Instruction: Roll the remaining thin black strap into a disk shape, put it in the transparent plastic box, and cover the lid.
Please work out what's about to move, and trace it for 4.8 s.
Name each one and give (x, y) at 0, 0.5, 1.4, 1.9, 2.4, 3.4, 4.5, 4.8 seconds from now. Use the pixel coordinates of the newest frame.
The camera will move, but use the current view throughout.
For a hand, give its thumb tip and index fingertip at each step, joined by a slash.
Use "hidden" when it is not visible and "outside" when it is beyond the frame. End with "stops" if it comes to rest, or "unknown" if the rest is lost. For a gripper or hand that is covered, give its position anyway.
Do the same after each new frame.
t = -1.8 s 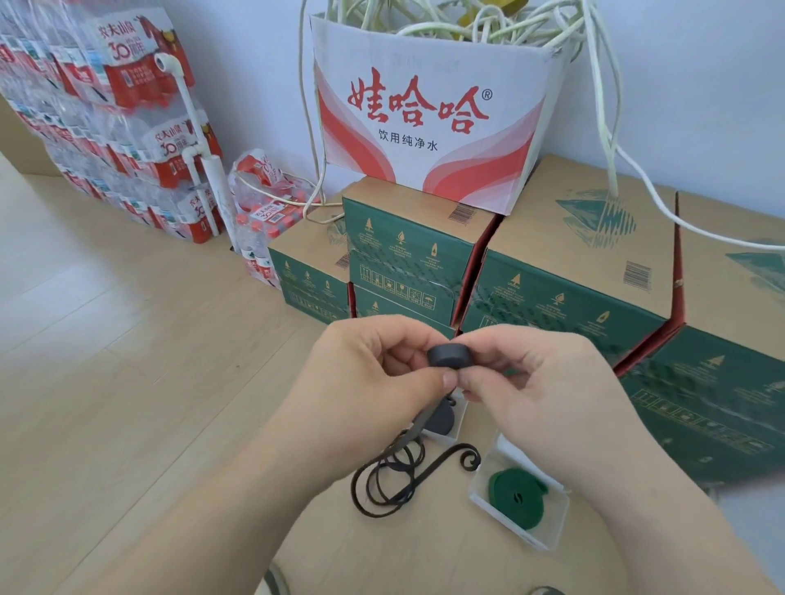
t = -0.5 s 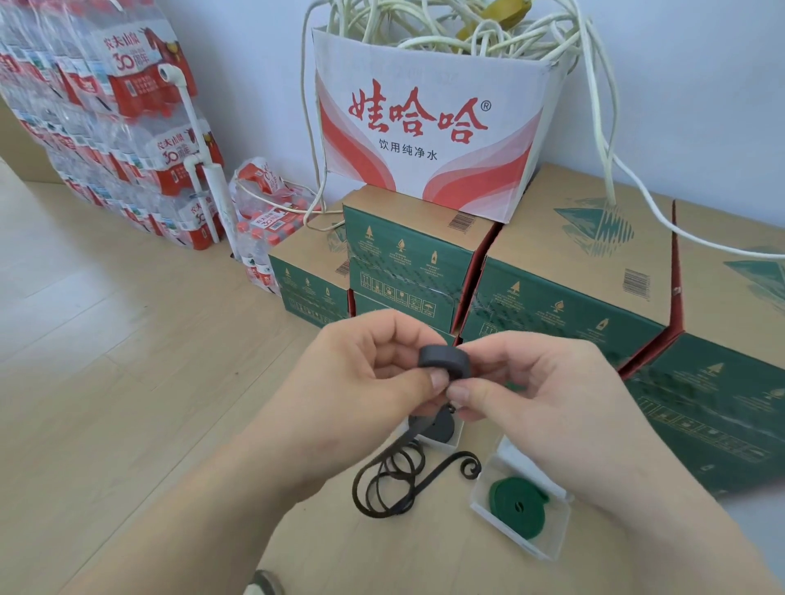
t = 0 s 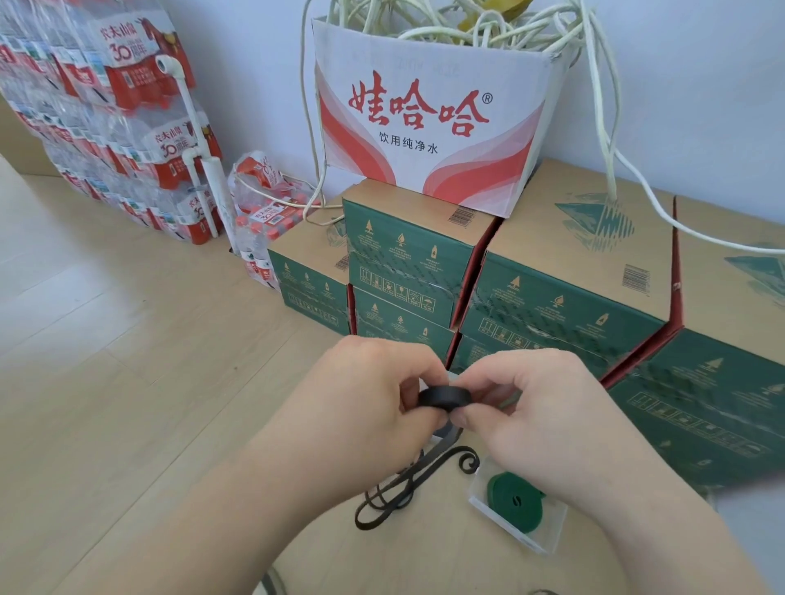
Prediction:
thin black strap coil: (444, 397) (448, 378) (466, 364) (469, 386) (456, 385) (453, 393) (462, 370) (463, 391)
left hand: (440, 410)/(446, 396) (446, 410)/(439, 385) (465, 391)/(456, 376) (463, 402)/(466, 386) (433, 399)/(449, 386) (438, 412)/(443, 396) (442, 383)/(447, 375) (458, 404)/(460, 384)
right hand: (457, 417)/(444, 409) (454, 397)/(442, 365) (482, 395)/(464, 379) (470, 419)/(479, 406) (457, 406)/(461, 388) (458, 417)/(458, 412) (469, 406)/(460, 395) (482, 415)/(472, 410)

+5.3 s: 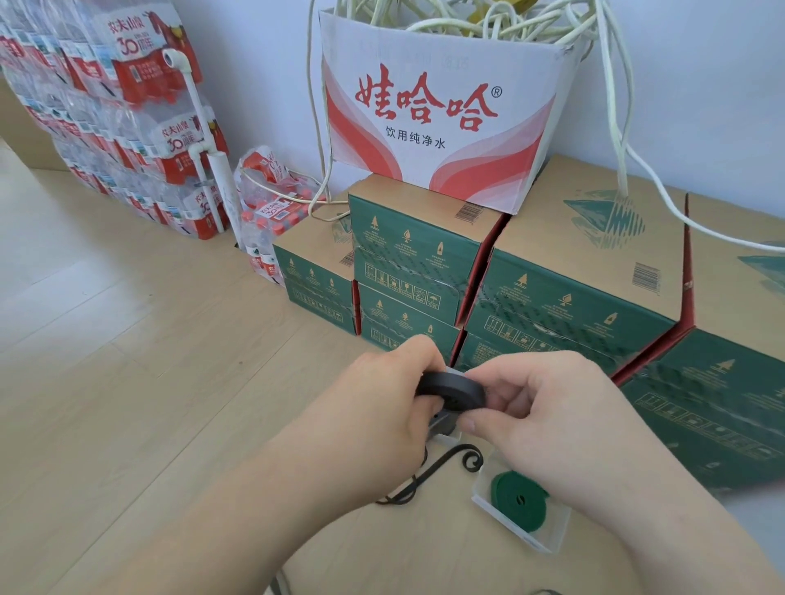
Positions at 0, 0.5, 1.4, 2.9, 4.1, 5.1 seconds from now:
thin black strap coil: (451, 391) (458, 391) (463, 377) (468, 395) (465, 384) (471, 407)
left hand: (429, 394)/(440, 388) (441, 390)/(457, 384) (437, 386)/(453, 374) (453, 392)/(476, 374) (444, 390)/(450, 384) (453, 395)/(465, 393)
right hand: (454, 418)/(454, 402) (460, 407)/(464, 402) (465, 405)/(472, 408) (465, 414)/(481, 416) (477, 398)/(476, 394) (471, 415)/(476, 417)

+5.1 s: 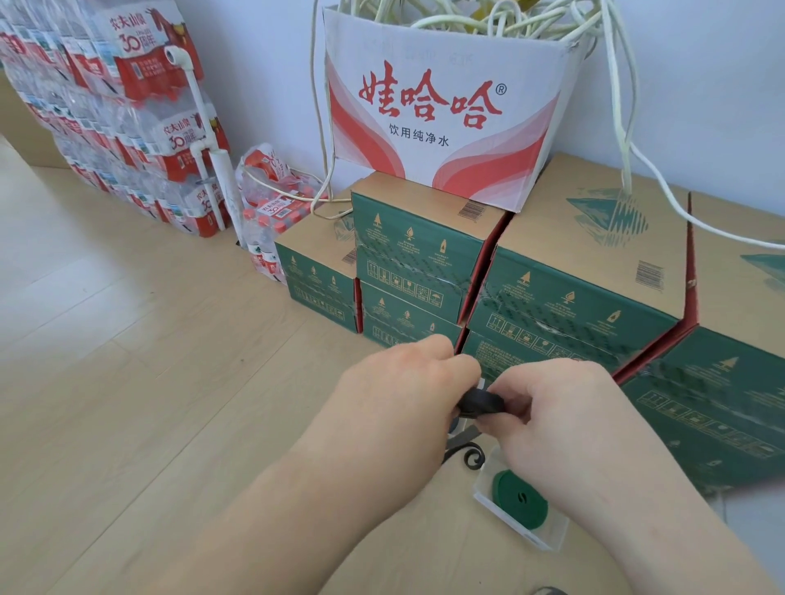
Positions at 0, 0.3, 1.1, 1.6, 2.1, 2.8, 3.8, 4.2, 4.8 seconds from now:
thin black strap coil: (477, 404) (465, 384) (457, 394) (458, 398) (464, 399) (459, 394) (462, 386) (473, 395) (484, 416)
left hand: (458, 392)/(471, 389) (445, 388)/(452, 376) (430, 389)/(466, 357) (430, 388)/(448, 385) (449, 398)/(456, 390) (439, 393)/(444, 381) (425, 387)/(437, 374) (466, 393)/(481, 357) (464, 407)/(486, 387)
right hand: (477, 411)/(481, 413) (484, 408)/(485, 407) (467, 409)/(485, 415) (460, 422)/(479, 417) (470, 414)/(480, 408) (454, 418)/(475, 399) (487, 398)/(494, 408) (477, 410)/(509, 428) (489, 421)/(502, 429)

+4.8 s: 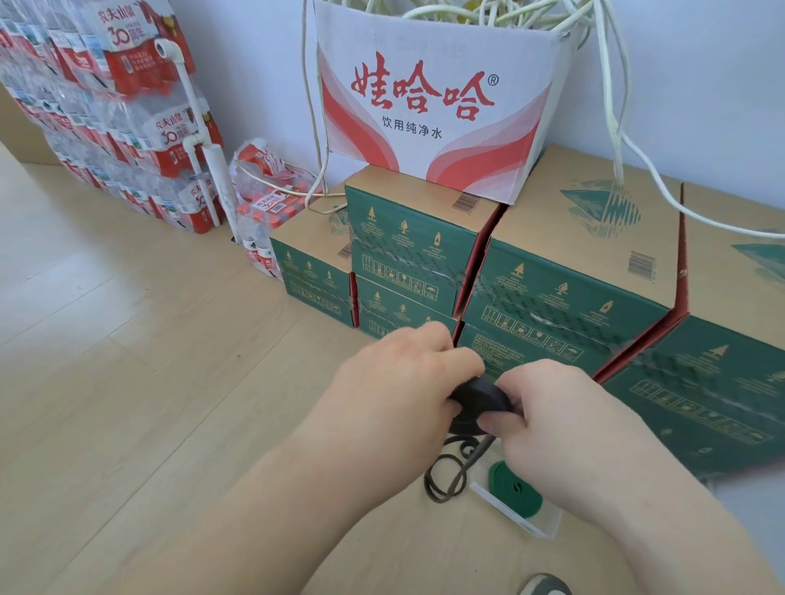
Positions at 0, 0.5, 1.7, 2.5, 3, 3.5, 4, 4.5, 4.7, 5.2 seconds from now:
thin black strap coil: (476, 404) (453, 386) (463, 391) (470, 394) (458, 404) (454, 371) (460, 375) (464, 380) (458, 370) (457, 382)
left hand: (456, 395)/(478, 374) (437, 395)/(441, 363) (446, 386)/(460, 375) (460, 390)/(466, 374) (449, 393)/(455, 367) (423, 368)/(428, 357) (435, 368)/(452, 357) (450, 379)/(469, 339) (438, 368)/(440, 361) (449, 381)/(462, 330)
right hand: (481, 408)/(494, 416) (481, 401)/(495, 413) (465, 394)/(460, 390) (482, 394)/(480, 397) (468, 400)/(484, 412) (478, 381)/(482, 385) (455, 397)/(468, 381) (472, 391)/(488, 395) (464, 386)/(474, 366) (463, 394)/(499, 411)

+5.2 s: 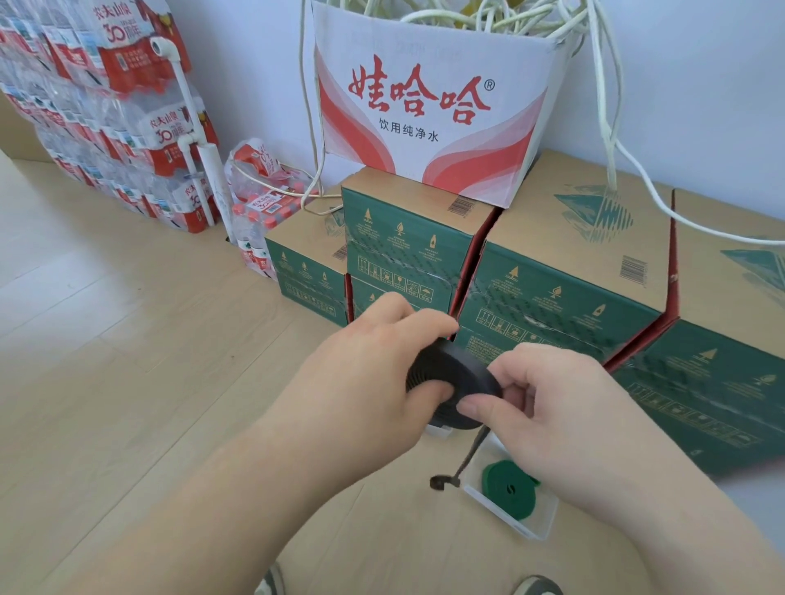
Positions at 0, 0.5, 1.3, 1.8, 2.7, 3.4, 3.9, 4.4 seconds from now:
thin black strap coil: (453, 384) (449, 366) (453, 393) (449, 385) (464, 402) (421, 384) (435, 399) (435, 403)
left hand: (445, 383)/(458, 332) (418, 360)/(416, 343) (422, 380)/(428, 367) (423, 375)/(431, 359) (456, 391)/(472, 366) (394, 369)/(415, 351) (427, 376)/(417, 365) (414, 398)/(409, 380)
right hand: (458, 396)/(494, 413) (482, 380)/(507, 395) (464, 383)/(478, 394) (471, 387)/(485, 375) (468, 398)/(483, 404) (452, 387)/(444, 376) (438, 387)/(439, 375) (455, 396)/(448, 394)

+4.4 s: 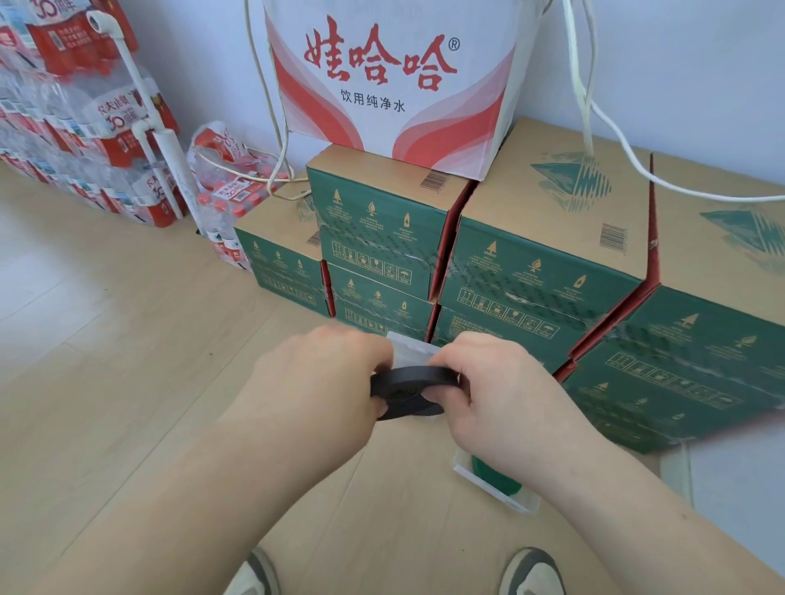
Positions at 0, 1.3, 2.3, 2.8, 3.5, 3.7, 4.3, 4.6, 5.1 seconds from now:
thin black strap coil: (410, 390) (385, 384) (396, 367) (410, 367) (415, 373) (413, 375) (415, 373) (420, 374) (419, 366)
left hand: (386, 387)/(381, 368) (354, 366)/(353, 355) (367, 340)/(364, 345) (377, 335)/(374, 346) (392, 347)/(389, 345) (390, 350)/(390, 348) (393, 349)/(393, 347) (396, 352)/(396, 352) (395, 342)/(398, 340)
right hand: (431, 382)/(423, 380) (427, 382)/(434, 385) (451, 342)/(439, 313) (468, 343)/(450, 327) (452, 345)/(444, 325) (457, 346)/(453, 330) (460, 348)/(453, 333) (450, 354)/(452, 341) (435, 342)/(439, 330)

